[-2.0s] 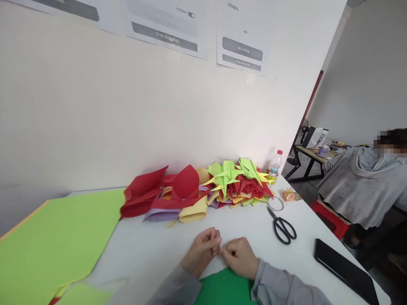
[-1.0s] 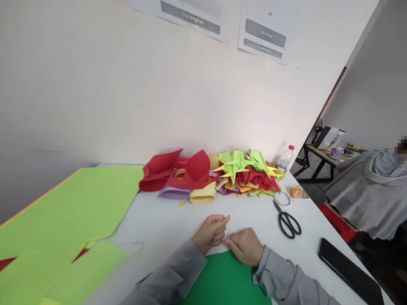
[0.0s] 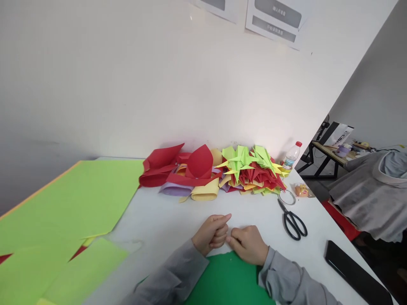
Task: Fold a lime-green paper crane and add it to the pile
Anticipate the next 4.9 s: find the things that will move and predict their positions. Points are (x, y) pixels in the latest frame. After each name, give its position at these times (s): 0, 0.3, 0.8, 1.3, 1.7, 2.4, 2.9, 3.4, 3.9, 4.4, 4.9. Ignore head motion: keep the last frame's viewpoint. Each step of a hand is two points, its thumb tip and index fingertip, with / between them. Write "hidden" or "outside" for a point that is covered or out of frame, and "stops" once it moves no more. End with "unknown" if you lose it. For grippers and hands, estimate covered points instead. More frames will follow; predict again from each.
right hand: (227, 239)/(234, 246) (227, 243)/(235, 250) (226, 247)/(234, 251) (223, 250)/(231, 251) stops

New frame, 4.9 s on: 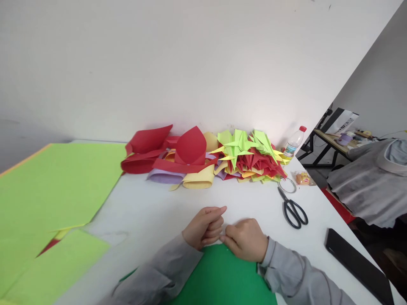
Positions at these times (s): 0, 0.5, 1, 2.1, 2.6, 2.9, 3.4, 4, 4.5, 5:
lime-green paper sheet: (60, 183) (60, 183) (60, 183) (40, 183) (37, 183) (36, 182) (36, 184) (38, 183) (39, 181) (40, 179)
left hand: (227, 206)/(209, 223) (227, 209)/(209, 222) (232, 214)/(232, 209) (70, 204)/(53, 217) unknown
right hand: (220, 239)/(230, 238) (222, 239)/(230, 239) (227, 236)/(240, 247) (225, 237)/(235, 242) stops

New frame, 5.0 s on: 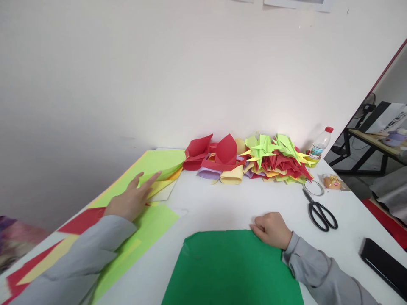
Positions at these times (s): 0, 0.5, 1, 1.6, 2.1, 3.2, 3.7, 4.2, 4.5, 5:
lime-green paper sheet: (148, 169) (149, 169) (148, 169) (148, 170) (147, 170) hidden hidden (172, 172) (245, 218) (273, 244)
left hand: (151, 184)/(155, 173) (157, 185)/(161, 180) (159, 187)/(160, 181) (161, 192)/(157, 183) (160, 193)/(151, 181) unknown
right hand: (253, 225)/(262, 233) (253, 226)/(262, 233) (253, 225)/(262, 233) (253, 225)/(261, 233) (252, 226)/(261, 233) (251, 228)/(259, 233) (251, 226)/(261, 232) (262, 208)/(267, 222) (276, 213)/(272, 212) (292, 229)/(283, 215)

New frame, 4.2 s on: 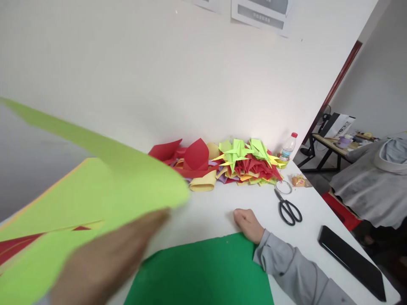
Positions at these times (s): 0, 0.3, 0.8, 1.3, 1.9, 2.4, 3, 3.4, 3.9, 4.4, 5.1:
lime-green paper sheet: (121, 185) (213, 224) (242, 245) (254, 251) (248, 246) (245, 240) (236, 234) (230, 227) (229, 235) (227, 244) (240, 245)
left hand: (142, 274)/(164, 254) (235, 275)/(248, 263) (201, 234)/(211, 218) (210, 283)/(220, 234) (216, 268)/(217, 236) (221, 274)/(215, 246) (215, 284)/(215, 260) (197, 275)/(220, 258) outside/(214, 253) (185, 257)/(208, 249) (203, 253)/(206, 237)
right hand: (234, 213)/(239, 226) (246, 216)/(244, 215) (263, 229)/(255, 217) (269, 208)/(262, 207) (275, 195)/(267, 202) (294, 192)/(286, 196) (230, 284)/(228, 252) (237, 274)/(234, 247) (257, 247)/(243, 239) (252, 260)/(237, 241) (248, 255)/(271, 261)

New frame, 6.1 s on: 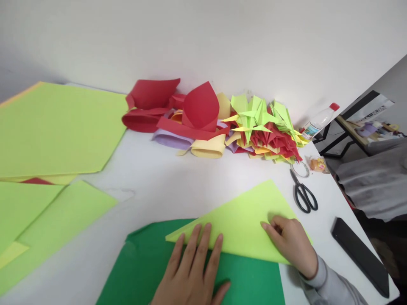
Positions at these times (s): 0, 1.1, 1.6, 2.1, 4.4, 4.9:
lime-green paper sheet: (247, 227) (254, 249) (246, 247) (252, 237) (250, 214) (250, 214)
right hand: (263, 223)/(277, 238) (266, 213)/(266, 211) (265, 230)/(258, 218) (264, 220)/(262, 208) (265, 200)/(258, 192) (265, 200)/(259, 192)

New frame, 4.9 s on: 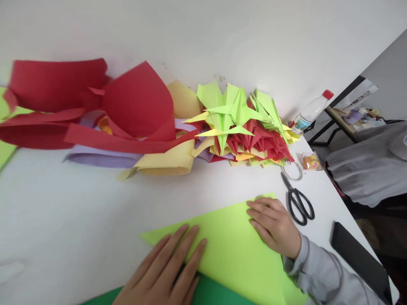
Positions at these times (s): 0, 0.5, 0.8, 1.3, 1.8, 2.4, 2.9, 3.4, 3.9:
left hand: (195, 275)/(207, 244) (197, 275)/(208, 244) (193, 273)/(192, 240) (185, 276)/(175, 244) (183, 275)/(179, 243) (186, 276)/(179, 245) (177, 282)/(178, 244) unknown

